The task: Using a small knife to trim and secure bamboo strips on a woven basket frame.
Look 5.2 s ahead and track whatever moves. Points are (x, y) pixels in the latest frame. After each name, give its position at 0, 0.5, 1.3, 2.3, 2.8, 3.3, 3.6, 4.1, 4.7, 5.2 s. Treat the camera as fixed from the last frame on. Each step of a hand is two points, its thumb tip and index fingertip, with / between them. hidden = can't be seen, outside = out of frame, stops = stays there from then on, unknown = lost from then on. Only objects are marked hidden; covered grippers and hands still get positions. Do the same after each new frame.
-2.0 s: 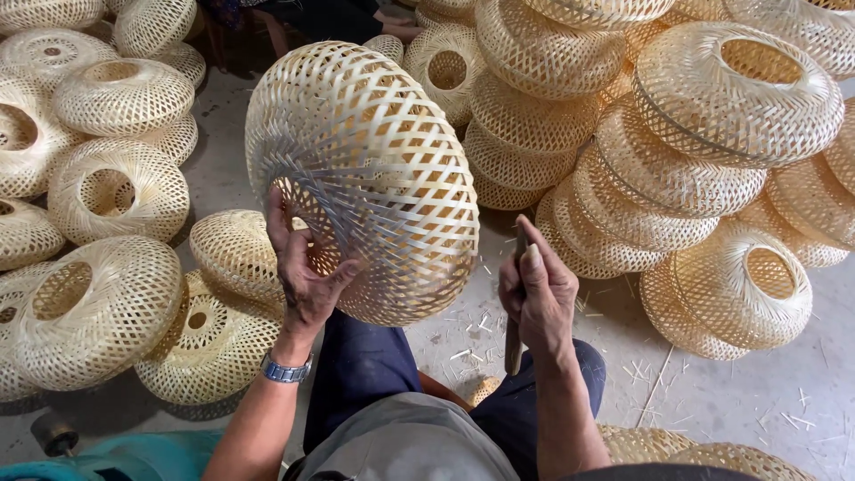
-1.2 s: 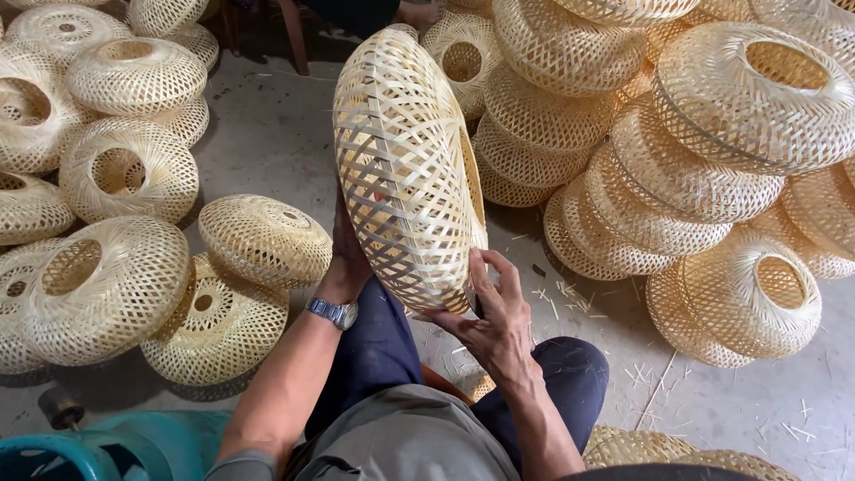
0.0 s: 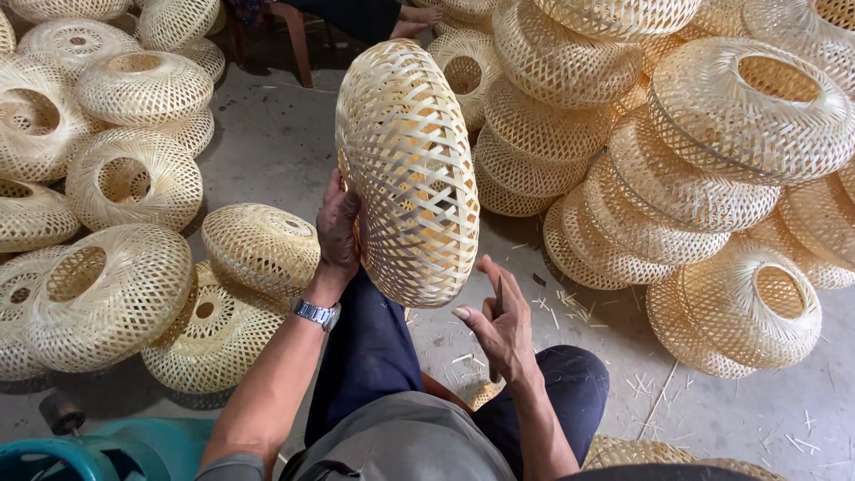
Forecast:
round woven bamboo basket: (407, 174) (402, 183) (402, 178) (405, 202) (402, 207) (402, 204) (403, 204) (406, 207) (391, 189) (397, 196)
small knife with long dark handle: hidden hidden hidden (501, 335) (499, 338) (499, 336) (499, 336) (499, 339) (500, 316) (492, 307)
left hand: (349, 196)/(371, 184) (340, 202)/(361, 182) (352, 196)/(370, 191) (415, 281)/(379, 234) (388, 267)/(353, 203) (421, 290)/(391, 215) (396, 279)/(353, 210) (431, 294)/(383, 235) (449, 296)/(414, 266) (448, 294)/(421, 265)
right hand: (454, 311)/(484, 258) (420, 313)/(475, 237) (432, 318)/(469, 260) (481, 298)/(500, 261) (479, 303)/(496, 269) (479, 303)/(497, 268) (480, 303)/(498, 268) (483, 303)/(499, 271) (453, 285)/(471, 238) (429, 271)/(437, 224)

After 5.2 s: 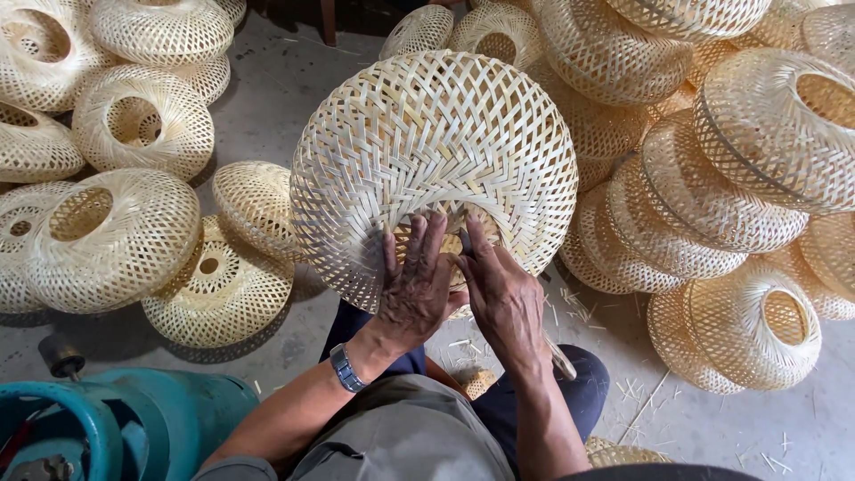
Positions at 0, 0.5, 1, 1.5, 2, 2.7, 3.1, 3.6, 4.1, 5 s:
round woven bamboo basket: (434, 180) (432, 190) (456, 201) (474, 215) (475, 220) (477, 223) (475, 220) (464, 212) stops
small knife with long dark handle: (521, 310) (523, 290) (574, 288) (605, 279) (592, 281) (593, 280) (545, 305) (660, 284) (582, 289) (556, 281)
left hand: (471, 289)/(447, 255) (473, 299)/(439, 260) (464, 314)/(462, 259) (467, 283)/(492, 250) (468, 288)/(491, 253) (469, 290)/(496, 252) (467, 300)/(489, 264) (458, 294)/(476, 243) (463, 278)/(478, 246) (457, 313)/(476, 253)
right hand: (459, 264)/(474, 217) (495, 249)/(509, 215) (506, 259)/(517, 208) (506, 255)/(496, 206) (509, 256)/(482, 225) (513, 243)/(484, 204) (470, 271)/(431, 247) (619, 201)/(656, 158) (502, 258)/(511, 205) (491, 253)/(463, 221)

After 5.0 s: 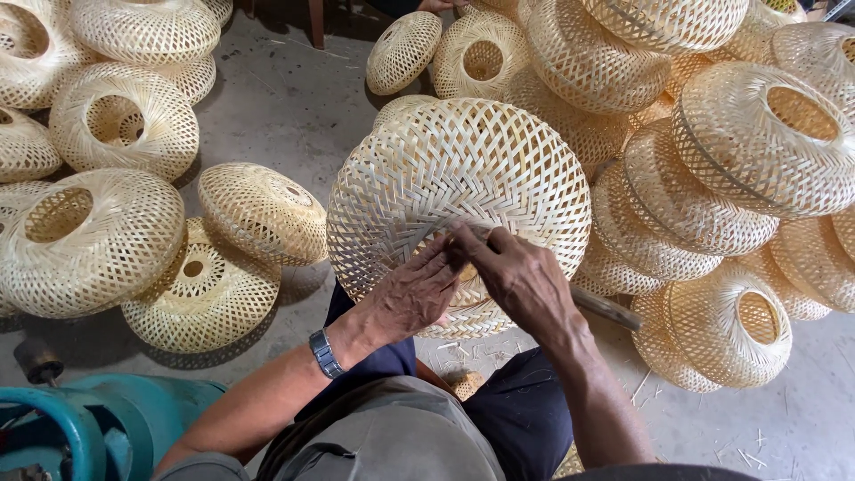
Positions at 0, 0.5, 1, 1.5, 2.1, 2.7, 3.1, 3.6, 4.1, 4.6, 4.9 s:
round woven bamboo basket: (458, 216) (460, 219) (460, 219) (457, 218) (456, 218) (448, 210) (449, 210) (447, 210) (444, 209) (441, 206) (440, 201)
small knife with long dark handle: (545, 282) (591, 271) (575, 270) (584, 273) (556, 278) (542, 281) (543, 282) (538, 287) (530, 287) (543, 295) (550, 299)
left hand: (447, 313)/(467, 255) (454, 285)/(472, 256) (452, 284)/(468, 254) (452, 283)/(467, 256) (452, 287)/(468, 255) (451, 288)/(463, 258) (454, 289)/(463, 262) (452, 283)/(462, 249) (454, 286)/(461, 256) (450, 313)/(449, 263) (448, 304)/(449, 260)
right hand: (482, 254)/(454, 223) (506, 235)/(512, 182) (503, 226)/(491, 187) (514, 227)/(516, 182) (495, 223)/(486, 185) (493, 236)/(519, 181) (491, 233)/(517, 175) (479, 223)/(484, 181) (486, 219)/(496, 181) (598, 214)/(619, 186) (512, 247)/(530, 207)

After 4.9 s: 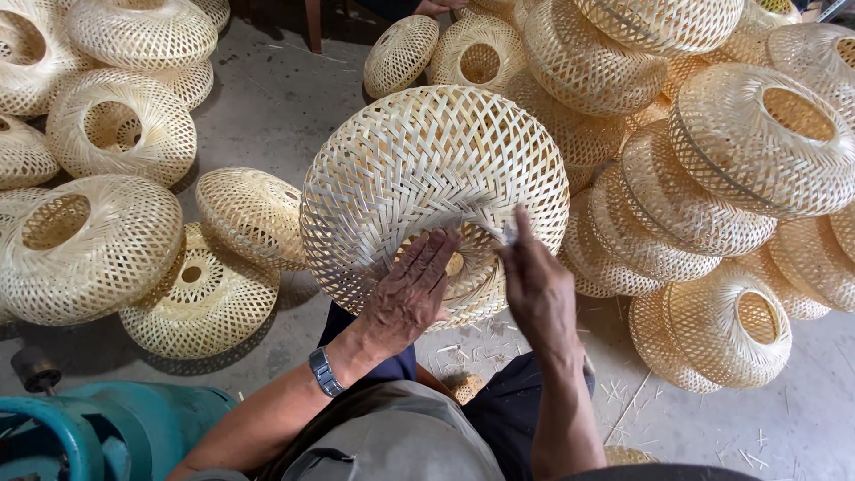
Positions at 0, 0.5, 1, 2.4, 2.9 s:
small knife with long dark handle: (545, 301) (547, 264) (546, 267) (548, 258) (556, 258)
right hand: (507, 250)/(524, 209) (469, 234)/(480, 176) (475, 226)/(457, 185) (470, 230)/(475, 175) (469, 227)/(473, 165)

